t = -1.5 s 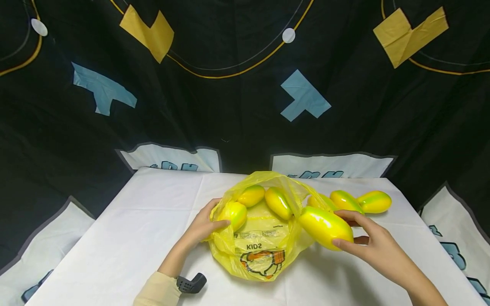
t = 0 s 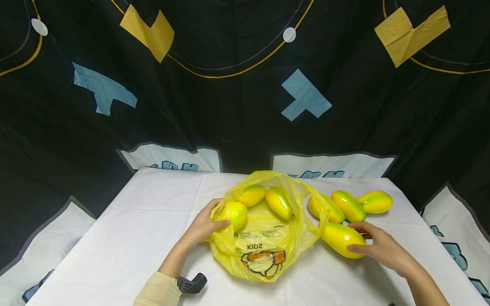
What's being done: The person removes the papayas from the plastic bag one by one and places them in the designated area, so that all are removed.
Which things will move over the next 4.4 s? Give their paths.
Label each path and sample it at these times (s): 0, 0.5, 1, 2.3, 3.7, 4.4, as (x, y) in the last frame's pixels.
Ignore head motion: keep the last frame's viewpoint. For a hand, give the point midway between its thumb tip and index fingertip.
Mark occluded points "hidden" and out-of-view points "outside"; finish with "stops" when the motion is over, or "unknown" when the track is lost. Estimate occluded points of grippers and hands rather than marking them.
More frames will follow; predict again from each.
right hand: (340, 234) (336, 231) (336, 229) (336, 221) (269, 199) (244, 199)

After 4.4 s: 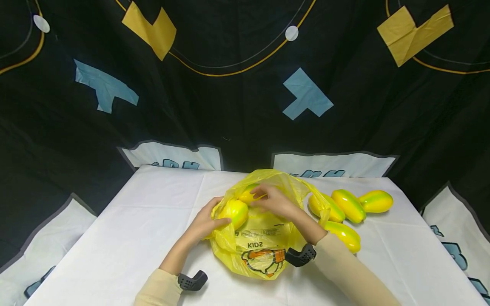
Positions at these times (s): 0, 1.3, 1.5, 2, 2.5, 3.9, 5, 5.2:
yellow-green papaya: (234, 215) (234, 214) (236, 214) (243, 213) (249, 211) (277, 214) (319, 211) (328, 210)
right hand: (245, 198) (230, 204) (231, 205) (242, 204) (251, 200) (282, 204) (326, 204) (334, 202)

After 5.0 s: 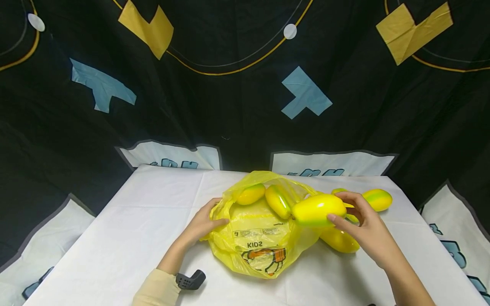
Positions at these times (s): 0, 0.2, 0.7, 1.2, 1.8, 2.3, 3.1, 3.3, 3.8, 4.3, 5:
yellow-green papaya: (318, 211) (327, 209) (343, 205) (356, 204) (368, 210) (371, 218) (373, 227) (373, 228) (372, 232) stops
right hand: (325, 203) (334, 201) (352, 196) (361, 194) (373, 205) (377, 210) (373, 218) (372, 220) (369, 223) stops

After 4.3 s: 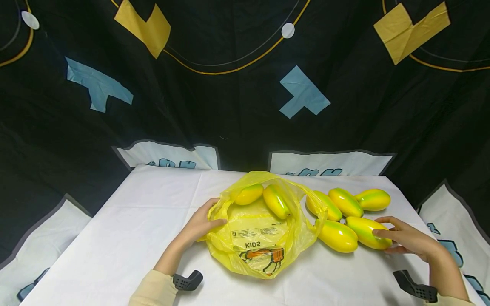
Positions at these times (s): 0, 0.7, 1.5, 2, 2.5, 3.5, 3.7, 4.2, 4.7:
right hand: (366, 225) (366, 224) (369, 216) (359, 201) (323, 194) (264, 199) stops

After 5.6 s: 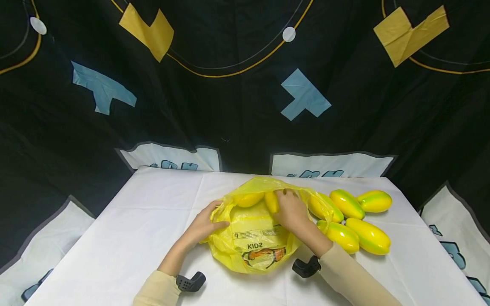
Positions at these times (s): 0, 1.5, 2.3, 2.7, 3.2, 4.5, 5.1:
yellow-green papaya: (273, 202) (290, 213) (320, 207) (335, 205) (356, 203) (389, 225) (390, 230)
right hand: (268, 201) (286, 210) (318, 205) (335, 203) (354, 202) (389, 221) (388, 226)

